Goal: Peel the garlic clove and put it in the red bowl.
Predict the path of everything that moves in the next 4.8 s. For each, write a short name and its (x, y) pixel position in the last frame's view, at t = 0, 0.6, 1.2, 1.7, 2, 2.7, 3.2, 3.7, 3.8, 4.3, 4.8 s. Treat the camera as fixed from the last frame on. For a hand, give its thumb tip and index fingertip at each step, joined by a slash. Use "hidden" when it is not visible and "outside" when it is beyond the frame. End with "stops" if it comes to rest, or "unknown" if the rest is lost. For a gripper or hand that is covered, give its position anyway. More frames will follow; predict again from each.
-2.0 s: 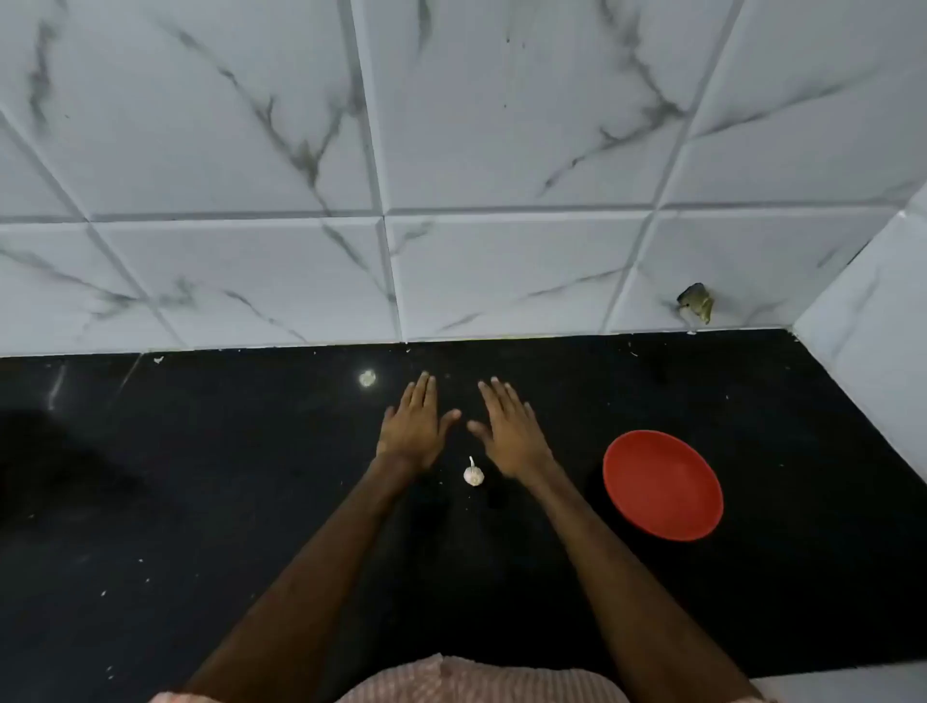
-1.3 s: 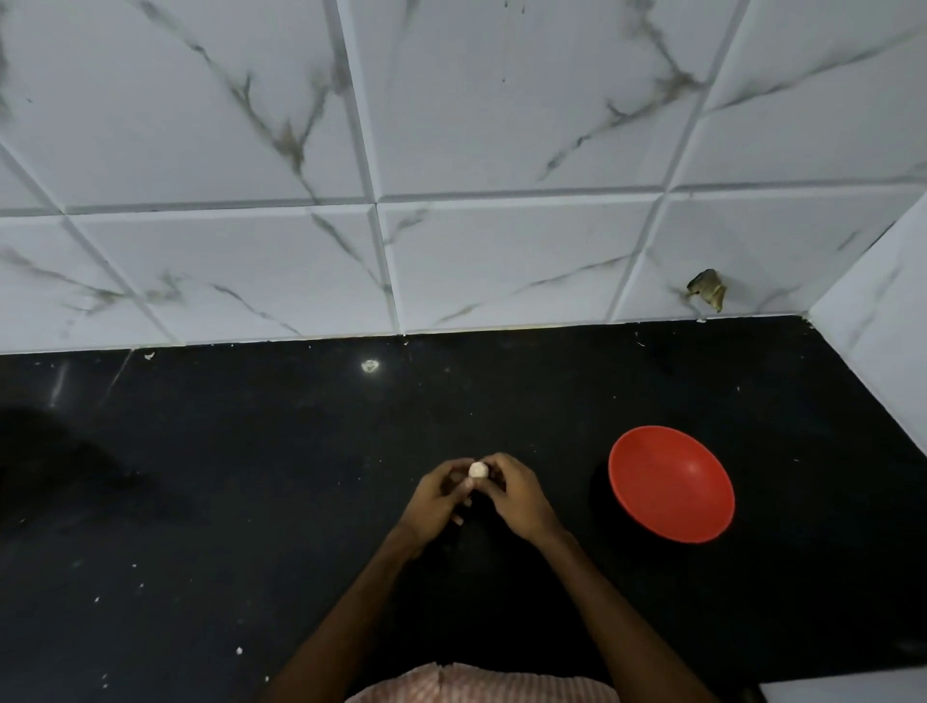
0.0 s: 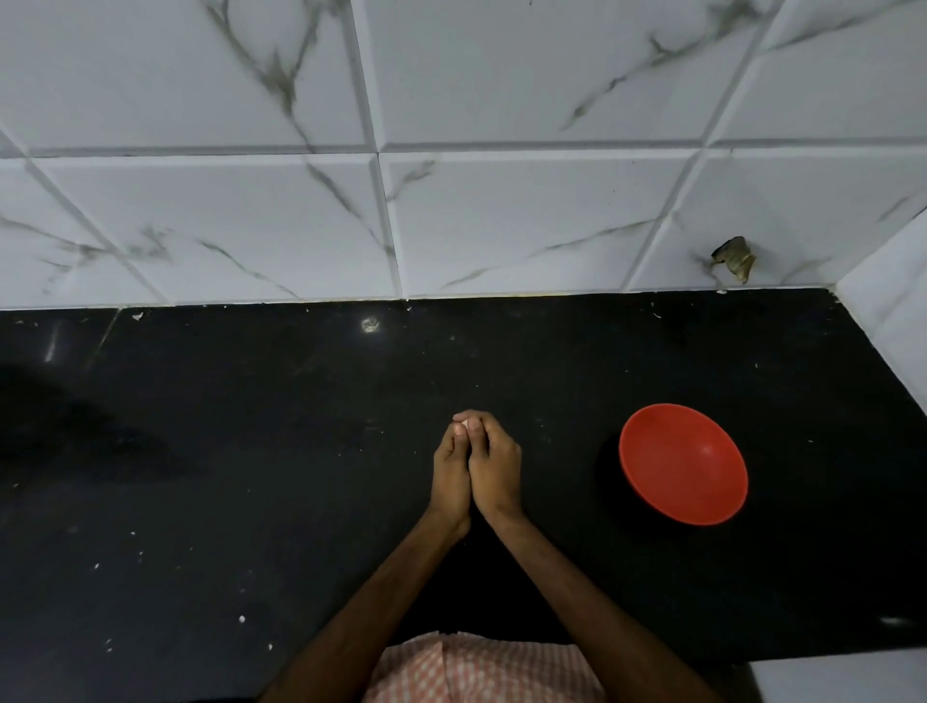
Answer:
small white garlic bulb: (463, 428) (473, 433) (475, 430) (470, 429) (472, 427) (483, 424) (474, 423) (488, 424) (495, 424) (479, 412) (486, 421)
left hand: (465, 428)/(493, 432) (465, 425)/(489, 443) (466, 426)/(492, 425) (463, 426)/(490, 431) (458, 419)/(490, 424) (470, 421)/(488, 436) (468, 426)/(479, 437) (473, 421)/(489, 444) (476, 426)/(490, 441) (471, 417)/(491, 437) (478, 424)/(487, 457)
right hand: (473, 423)/(455, 419) (487, 421)/(466, 422) (491, 413)/(466, 422) (482, 427)/(465, 419) (488, 410)/(461, 417) (479, 408)/(479, 416) (476, 407)/(477, 422) (471, 408)/(472, 421) (473, 407)/(477, 420) (495, 404)/(486, 429) (484, 400)/(480, 428)

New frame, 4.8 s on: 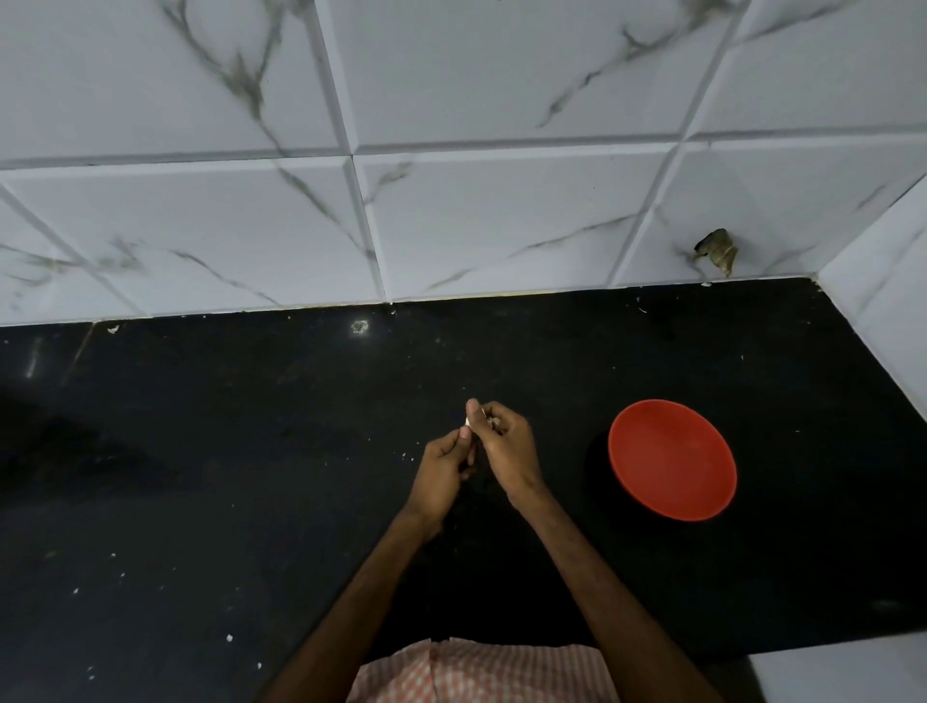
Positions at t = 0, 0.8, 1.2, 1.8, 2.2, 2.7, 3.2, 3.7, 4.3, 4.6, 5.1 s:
small white garlic bulb: (471, 426) (474, 438) (462, 433) (461, 430) (459, 434) (462, 446) (474, 446) (471, 435) (471, 438) stops
left hand: (464, 429)/(474, 462) (468, 431)/(483, 461) (456, 422)/(468, 439) (457, 425)/(469, 445) (447, 428)/(460, 451) (457, 444)/(457, 457) (471, 453)/(473, 480) (467, 448)/(469, 474) (473, 446)/(480, 482) (465, 433)/(475, 448) (454, 428)/(473, 452)
right hand: (469, 405)/(466, 433) (467, 414)/(468, 441) (463, 414)/(457, 444) (463, 411)/(456, 442) (461, 421)/(451, 446) (464, 435)/(463, 462) (472, 428)/(471, 459) (475, 428)/(468, 449) (475, 430)/(463, 446) (465, 430)/(460, 445) (470, 427)/(464, 436)

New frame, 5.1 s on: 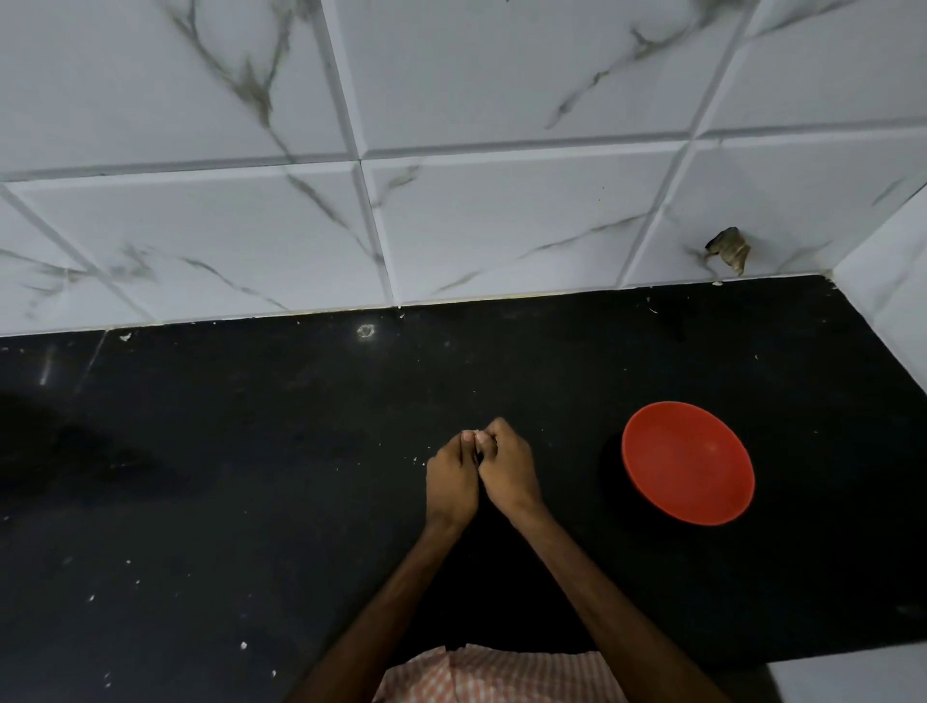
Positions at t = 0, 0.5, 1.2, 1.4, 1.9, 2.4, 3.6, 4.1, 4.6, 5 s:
small white garlic bulb: (477, 444) (481, 440) (459, 457) (458, 457) (468, 456) (475, 455) hidden hidden hidden hidden
thin white garlic stem: hidden (488, 453) (465, 472) (464, 472) (475, 471) (486, 470) (389, 467) (399, 455) stops
left hand: (466, 432)/(485, 456) (471, 441)/(480, 452) (460, 458)/(459, 466) (459, 458)/(457, 464) (481, 456)/(476, 458) (476, 456)/(482, 457) (384, 482)/(389, 472) (450, 473)/(445, 457) (475, 473)/(468, 453) (478, 452)/(481, 449)
right hand: (482, 431)/(476, 441) (491, 425)/(482, 440) (509, 439)/(488, 435) (510, 440)/(494, 427) (507, 428)/(497, 423) (484, 445)/(475, 439) (399, 484)/(398, 465) (529, 441)/(523, 414) (496, 468)/(498, 452) (479, 458)/(493, 454)

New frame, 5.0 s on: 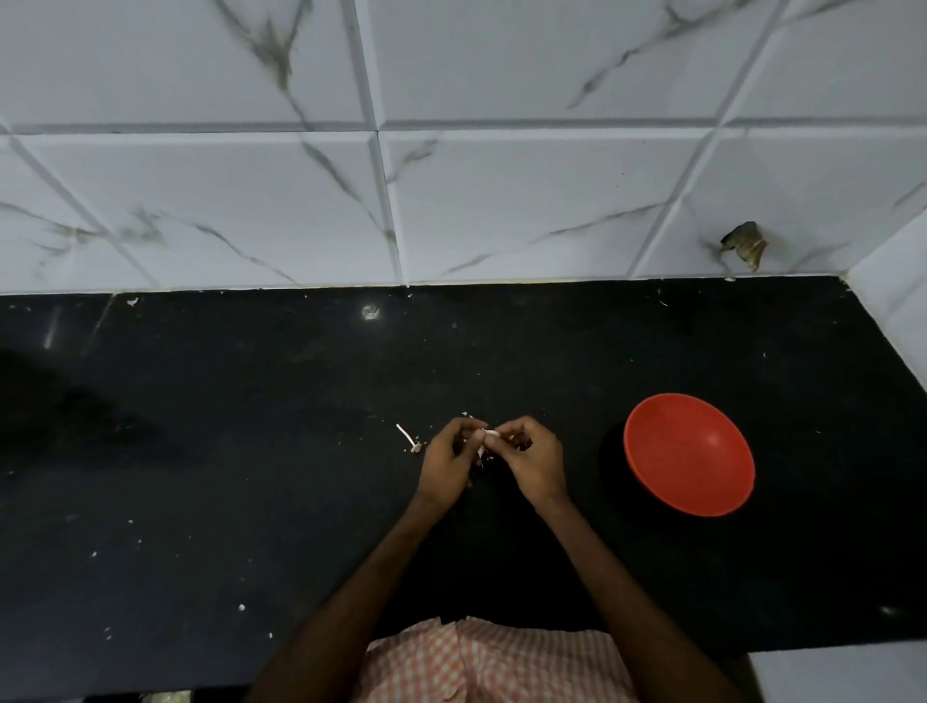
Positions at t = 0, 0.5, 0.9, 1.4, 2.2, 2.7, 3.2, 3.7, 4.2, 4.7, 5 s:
small garlic clove: hidden hidden hidden hidden hidden hidden hidden hidden (485, 423) (512, 418) (500, 417)
left hand: (481, 432)/(484, 430) (477, 429)/(483, 438) (478, 421)/(491, 427) (476, 431)/(485, 436) (484, 423)/(494, 430) (491, 434)/(499, 432) (462, 430)/(468, 423) (473, 419)/(467, 419) (484, 429)/(480, 432) (480, 425)/(475, 415) (498, 418)/(505, 427)
right hand: (482, 438)/(495, 436) (487, 425)/(485, 430) (499, 409)/(489, 421) (481, 418)/(479, 431) (494, 420)/(491, 434) (504, 419)/(495, 435) (504, 445)/(497, 441) (508, 432)/(504, 432) (491, 422)/(487, 415) (516, 421)/(511, 415) (503, 422)/(499, 414)

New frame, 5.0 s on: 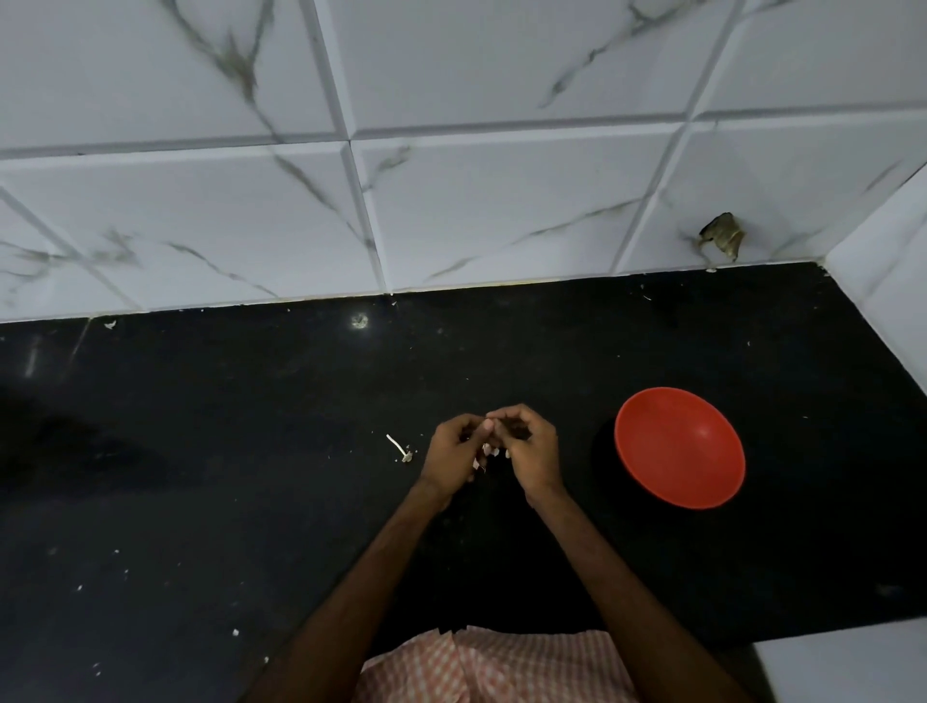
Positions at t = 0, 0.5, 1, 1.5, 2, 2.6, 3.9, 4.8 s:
left hand: (487, 423)/(495, 431) (474, 421)/(479, 429) (476, 420)/(477, 424) (481, 426)/(480, 432) (477, 428)/(479, 435) (474, 423)/(473, 440) (472, 412)/(483, 427) (482, 415)/(487, 406)
right hand: (493, 426)/(488, 419) (506, 415)/(496, 421) (487, 424)/(484, 425) (488, 429)/(493, 438) (489, 428)/(487, 420) (485, 415)/(483, 431) (487, 414)/(479, 412) (492, 415)/(484, 416)

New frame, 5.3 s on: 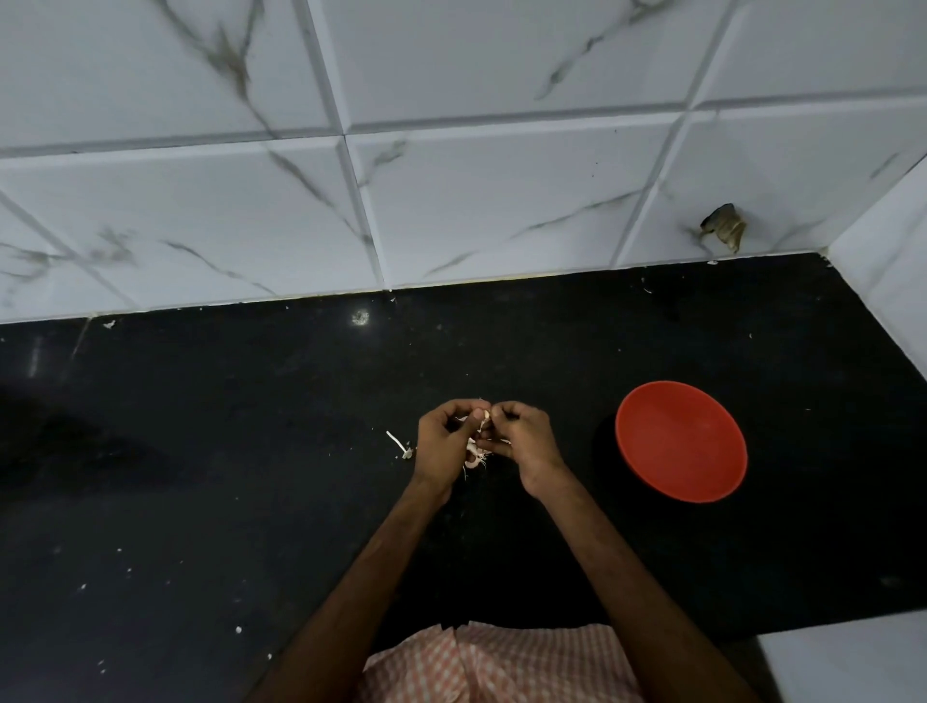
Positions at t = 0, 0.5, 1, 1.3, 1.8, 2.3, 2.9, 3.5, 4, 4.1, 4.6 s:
small garlic clove: (485, 415) (482, 411) (477, 406) (459, 406) (479, 408) (565, 403) (606, 421) (644, 438) stops
unpeeled garlic clove: hidden hidden hidden hidden hidden hidden hidden (479, 412) (480, 423) (482, 424) (479, 431)
left hand: (479, 415)/(488, 408) (482, 415)/(483, 407) (470, 413)/(471, 405) (453, 415)/(458, 407) (473, 415)/(467, 404) (517, 397)/(516, 425) (464, 425)/(464, 412) (472, 412)/(481, 422) (481, 425)/(491, 444) (483, 428)/(488, 448) (480, 439)/(480, 458)
right hand: (494, 412)/(482, 414) (489, 415)/(484, 410) (487, 410)/(482, 404) (492, 411)/(481, 399) (488, 408)/(480, 400) (567, 412)/(566, 404) (652, 443)/(645, 425) (492, 420)/(490, 414) (485, 407)/(492, 426) (486, 412)/(493, 426) (482, 419)/(481, 430)

